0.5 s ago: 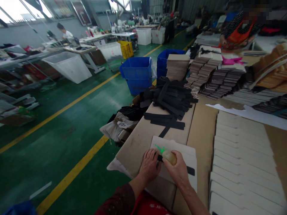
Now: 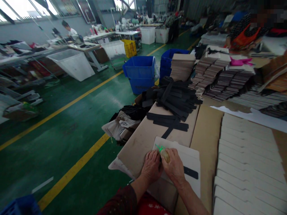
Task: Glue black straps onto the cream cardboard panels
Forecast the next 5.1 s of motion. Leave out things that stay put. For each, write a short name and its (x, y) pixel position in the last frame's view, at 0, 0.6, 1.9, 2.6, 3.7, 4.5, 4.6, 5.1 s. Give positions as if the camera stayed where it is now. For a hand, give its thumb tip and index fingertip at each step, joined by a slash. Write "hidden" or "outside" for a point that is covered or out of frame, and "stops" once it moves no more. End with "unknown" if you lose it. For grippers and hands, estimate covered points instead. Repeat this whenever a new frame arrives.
glue squeeze bottle with green nozzle: (165, 155) (164, 156) (178, 162) (203, 177) (181, 160) (167, 150) (167, 150) (174, 154)
right hand: (164, 156)/(164, 150) (166, 157)/(163, 154) (178, 162)/(175, 160) (201, 176)/(200, 172) (179, 160)/(180, 157) (166, 148)/(165, 146) (166, 149)/(165, 146) (174, 153)/(172, 150)

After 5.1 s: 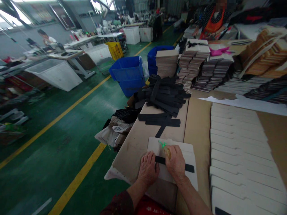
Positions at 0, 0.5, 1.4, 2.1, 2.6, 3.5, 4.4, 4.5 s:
glue squeeze bottle with green nozzle: (168, 152) (175, 155) (179, 156) (196, 161) (200, 164) (204, 170) outside outside
left hand: (156, 164)/(156, 154) (156, 164)/(156, 154) (155, 164)/(155, 154) (155, 163)/(155, 154) (155, 163)/(156, 154) (155, 161)/(155, 153) (212, 213)/(216, 202) (212, 213)/(216, 201)
right hand: (167, 151)/(166, 149) (173, 154)/(172, 151) (179, 156)/(178, 153) (196, 161)/(195, 157) (198, 162)/(199, 158) (204, 167)/(206, 165) outside outside

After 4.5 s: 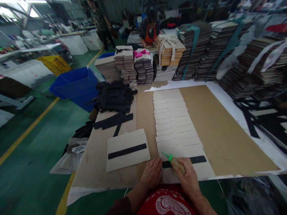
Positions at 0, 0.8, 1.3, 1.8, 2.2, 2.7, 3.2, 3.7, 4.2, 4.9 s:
glue squeeze bottle with green nozzle: (178, 165) (181, 164) (180, 165) (190, 164) (194, 164) (200, 163) (209, 163) (205, 164) (209, 162) (204, 152)
right hand: (176, 166)/(177, 162) (180, 165)/(178, 160) (180, 165)/(177, 160) (189, 165)/(188, 160) (194, 164)/(192, 160) (199, 164)/(197, 159) (208, 163)/(207, 158) (204, 164)/(203, 159) (206, 160)/(209, 159) (203, 152)/(204, 149)

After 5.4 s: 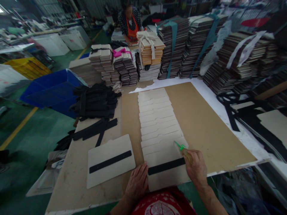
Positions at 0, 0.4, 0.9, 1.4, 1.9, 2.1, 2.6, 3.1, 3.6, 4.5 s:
glue squeeze bottle with green nozzle: (187, 155) (179, 157) (173, 158) (162, 161) (159, 161) (158, 163) (161, 153) (153, 154) (157, 153) (164, 151)
left hand: (144, 177)/(148, 167) (145, 177)/(148, 167) (145, 178)/(149, 167) (146, 179)/(149, 168) (147, 179)/(149, 168) (146, 179)/(149, 168) (141, 163)/(144, 155) (144, 158)/(147, 149) stops
right hand: (185, 155)/(185, 152) (177, 159)/(177, 154) (170, 159)/(170, 155) (160, 163)/(159, 158) (157, 163)/(157, 159) (157, 163)/(157, 159) (159, 155)/(161, 151) (152, 154)/(152, 150) (155, 153)/(155, 149) (164, 151)/(163, 148)

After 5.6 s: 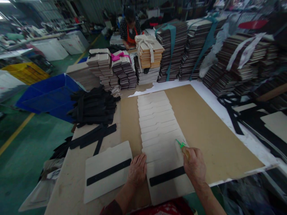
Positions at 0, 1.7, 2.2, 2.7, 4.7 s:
glue squeeze bottle with green nozzle: (186, 153) hidden hidden (179, 153) hidden

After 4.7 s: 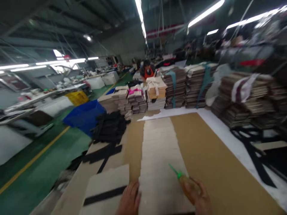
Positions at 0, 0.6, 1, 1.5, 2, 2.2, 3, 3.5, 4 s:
glue squeeze bottle with green nozzle: hidden (171, 188) (155, 189) (151, 191) (153, 190) (160, 187) (166, 185) (168, 185) (172, 185)
left hand: (139, 191)/(139, 183) (139, 184)/(142, 177) (138, 188)/(143, 180) stops

